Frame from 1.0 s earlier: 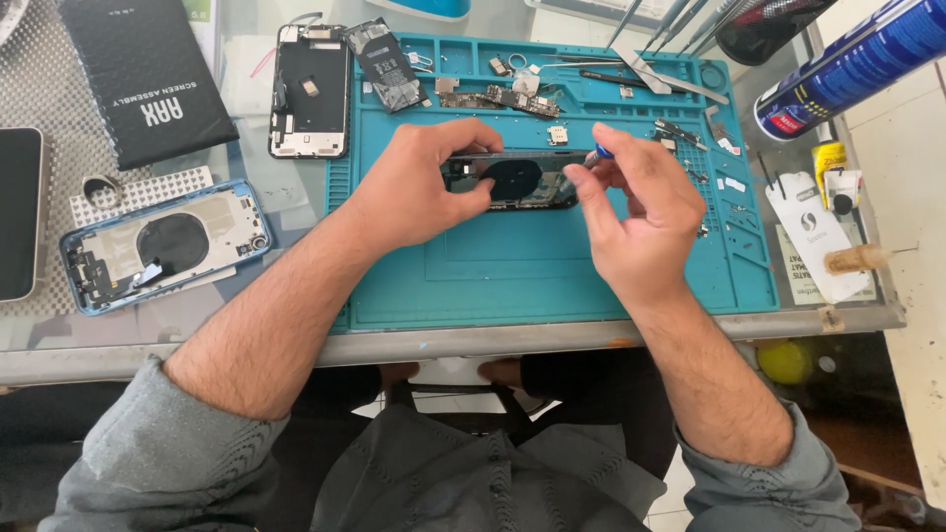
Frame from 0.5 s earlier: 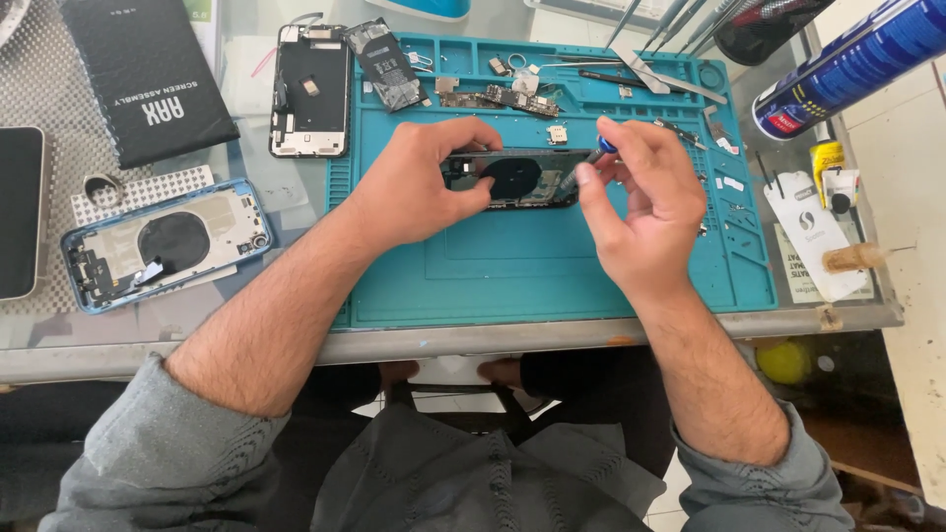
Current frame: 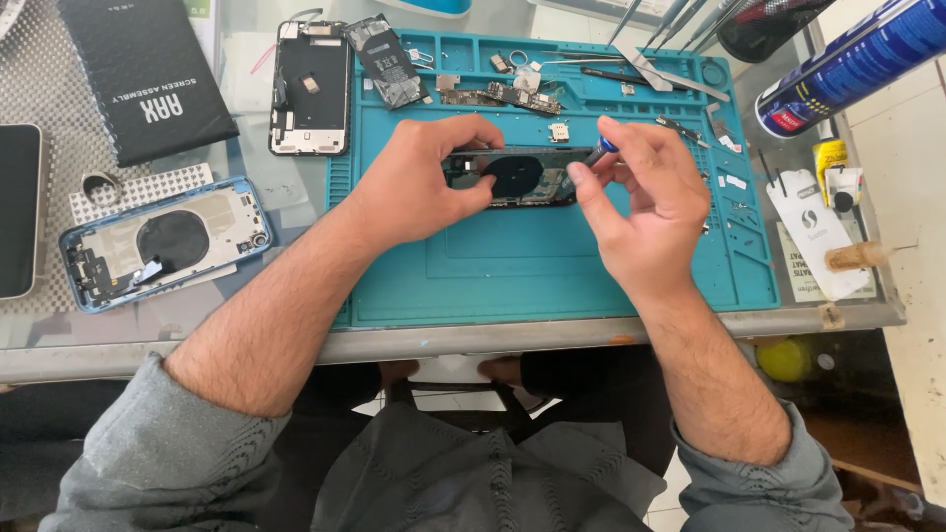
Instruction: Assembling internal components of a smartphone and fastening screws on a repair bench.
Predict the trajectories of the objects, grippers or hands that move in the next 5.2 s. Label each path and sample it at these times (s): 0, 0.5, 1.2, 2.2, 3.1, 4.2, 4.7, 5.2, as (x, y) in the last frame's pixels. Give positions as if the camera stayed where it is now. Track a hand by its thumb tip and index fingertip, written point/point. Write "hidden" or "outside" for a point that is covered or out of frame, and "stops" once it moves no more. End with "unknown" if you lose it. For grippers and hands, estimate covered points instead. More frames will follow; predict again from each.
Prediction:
blue-capped precision screwdriver: (593, 157) (593, 158) (587, 161) (661, 163) (602, 148) (574, 157) stops
right hand: (583, 163)/(603, 121) (584, 164)/(603, 121) (574, 173)/(606, 118) (654, 174)/(651, 156) (570, 176)/(646, 91) (555, 180)/(582, 121) (557, 175)/(585, 125) (555, 171)/(578, 122)

